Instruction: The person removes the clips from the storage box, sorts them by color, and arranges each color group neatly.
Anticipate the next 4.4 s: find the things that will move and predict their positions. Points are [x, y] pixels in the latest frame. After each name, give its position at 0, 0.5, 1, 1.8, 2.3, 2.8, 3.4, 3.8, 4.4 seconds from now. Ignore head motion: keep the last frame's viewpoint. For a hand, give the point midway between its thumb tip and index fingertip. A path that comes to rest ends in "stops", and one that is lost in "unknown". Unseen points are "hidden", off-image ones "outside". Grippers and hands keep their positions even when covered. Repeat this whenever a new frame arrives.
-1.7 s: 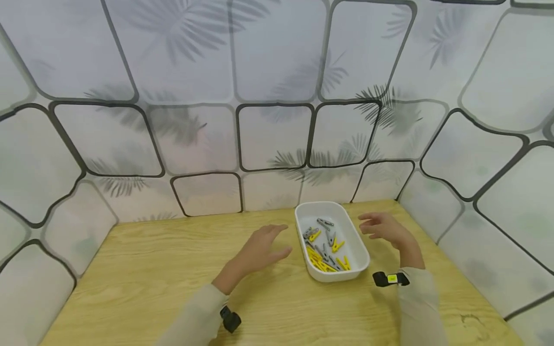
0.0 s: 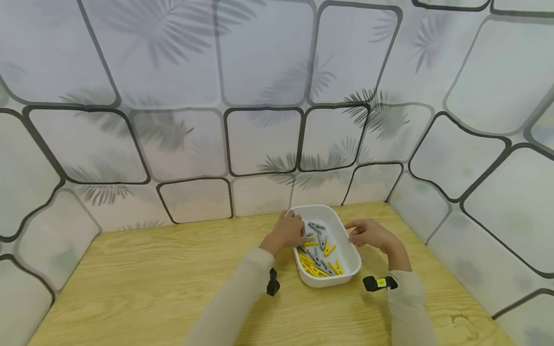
gray clothespin: [307, 235] [306, 225] [266, 213] [185, 231] [177, 240] [178, 246] stops
left hand: [304, 237] [304, 226] [266, 218] [186, 234] [179, 244] [178, 250] [177, 250] [180, 240] [281, 217]

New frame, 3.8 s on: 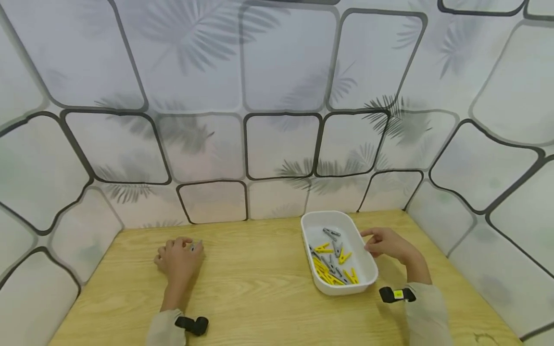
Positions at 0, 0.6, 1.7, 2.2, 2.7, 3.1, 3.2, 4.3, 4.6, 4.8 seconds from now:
left hand: [197, 240] [297, 222] [333, 250] [334, 253] [333, 250] [332, 250] [333, 249] [335, 247] stops

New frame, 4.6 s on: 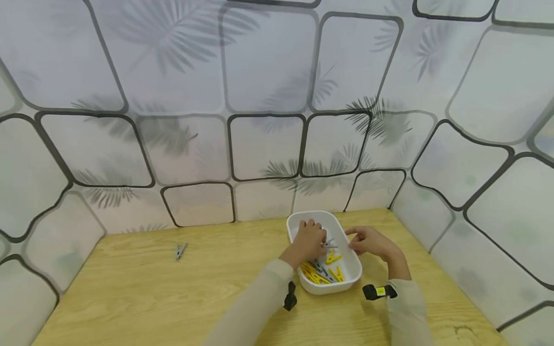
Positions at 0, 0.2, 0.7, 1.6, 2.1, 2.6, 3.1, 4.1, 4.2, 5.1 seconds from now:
gray clothespin: [329, 244] [327, 241] [310, 234] [212, 224] [196, 233] [193, 245] [189, 248] [190, 249] [190, 249] hidden
left hand: [323, 245] [322, 243] [308, 236] [213, 229] [197, 239] [193, 250] [191, 253] [190, 255] [190, 255] [210, 246]

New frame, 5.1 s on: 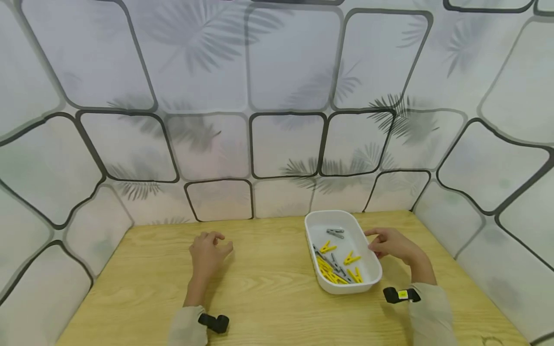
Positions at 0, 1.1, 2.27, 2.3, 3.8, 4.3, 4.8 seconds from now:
gray clothespin: [335, 233] [335, 233] [335, 232] [335, 233] [337, 221] [330, 215] [289, 213]
left hand: [229, 241] [329, 222] [327, 234] [327, 234] [332, 224] [325, 220] [287, 221]

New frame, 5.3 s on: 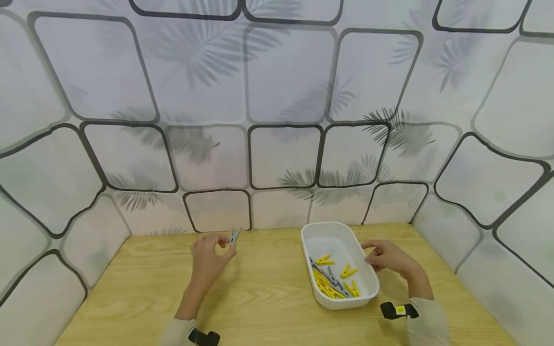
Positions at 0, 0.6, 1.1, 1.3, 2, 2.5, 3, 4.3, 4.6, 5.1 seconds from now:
gray clothespin: [234, 237] [219, 247] [218, 251] [218, 252] [218, 255] stops
left hand: [233, 246] [218, 254] [218, 259] [219, 259] [218, 261] [218, 261] [217, 259] [321, 250] [333, 261] [333, 268]

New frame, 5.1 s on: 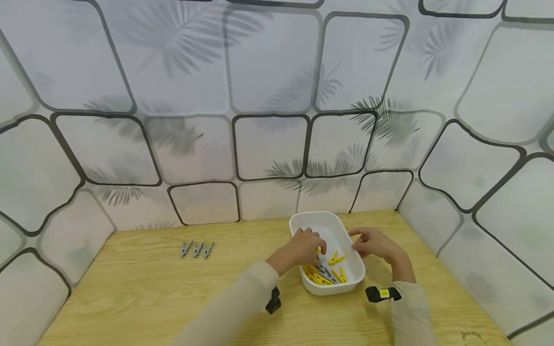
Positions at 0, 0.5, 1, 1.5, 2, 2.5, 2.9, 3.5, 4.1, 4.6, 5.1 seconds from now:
gray clothespin: [320, 264] [322, 264] [321, 258] [301, 242] [289, 236] [250, 232] [225, 237] [220, 245] [218, 249] stops
left hand: [321, 259] [324, 267] [321, 261] [303, 243] [285, 237] [248, 234] [223, 241] [220, 249] [218, 254] stops

